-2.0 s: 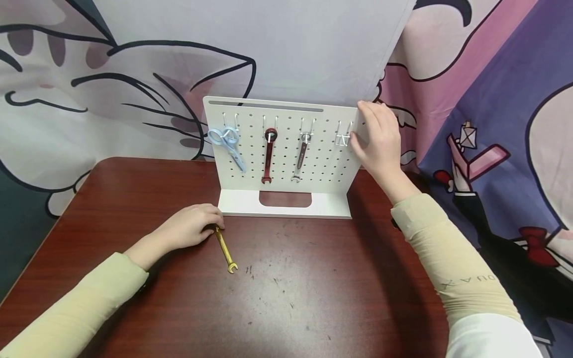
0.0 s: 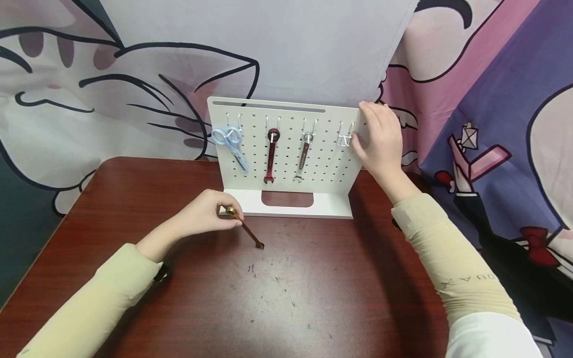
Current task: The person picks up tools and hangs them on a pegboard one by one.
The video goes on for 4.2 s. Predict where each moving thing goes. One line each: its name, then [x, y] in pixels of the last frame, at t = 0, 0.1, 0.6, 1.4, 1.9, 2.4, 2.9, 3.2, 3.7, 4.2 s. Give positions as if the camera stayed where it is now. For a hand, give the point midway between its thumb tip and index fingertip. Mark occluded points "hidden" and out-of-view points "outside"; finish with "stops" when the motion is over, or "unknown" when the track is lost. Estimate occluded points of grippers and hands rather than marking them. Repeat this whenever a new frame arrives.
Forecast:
gold wrench: [246, 229] [251, 224] [273, 199] [327, 187] [339, 174] [339, 172] [336, 165] [335, 164] [337, 162] [336, 157]
left hand: [239, 222] [244, 215] [269, 188] [329, 174] [346, 158] [343, 155] [341, 153] [339, 151] [339, 150] [331, 164]

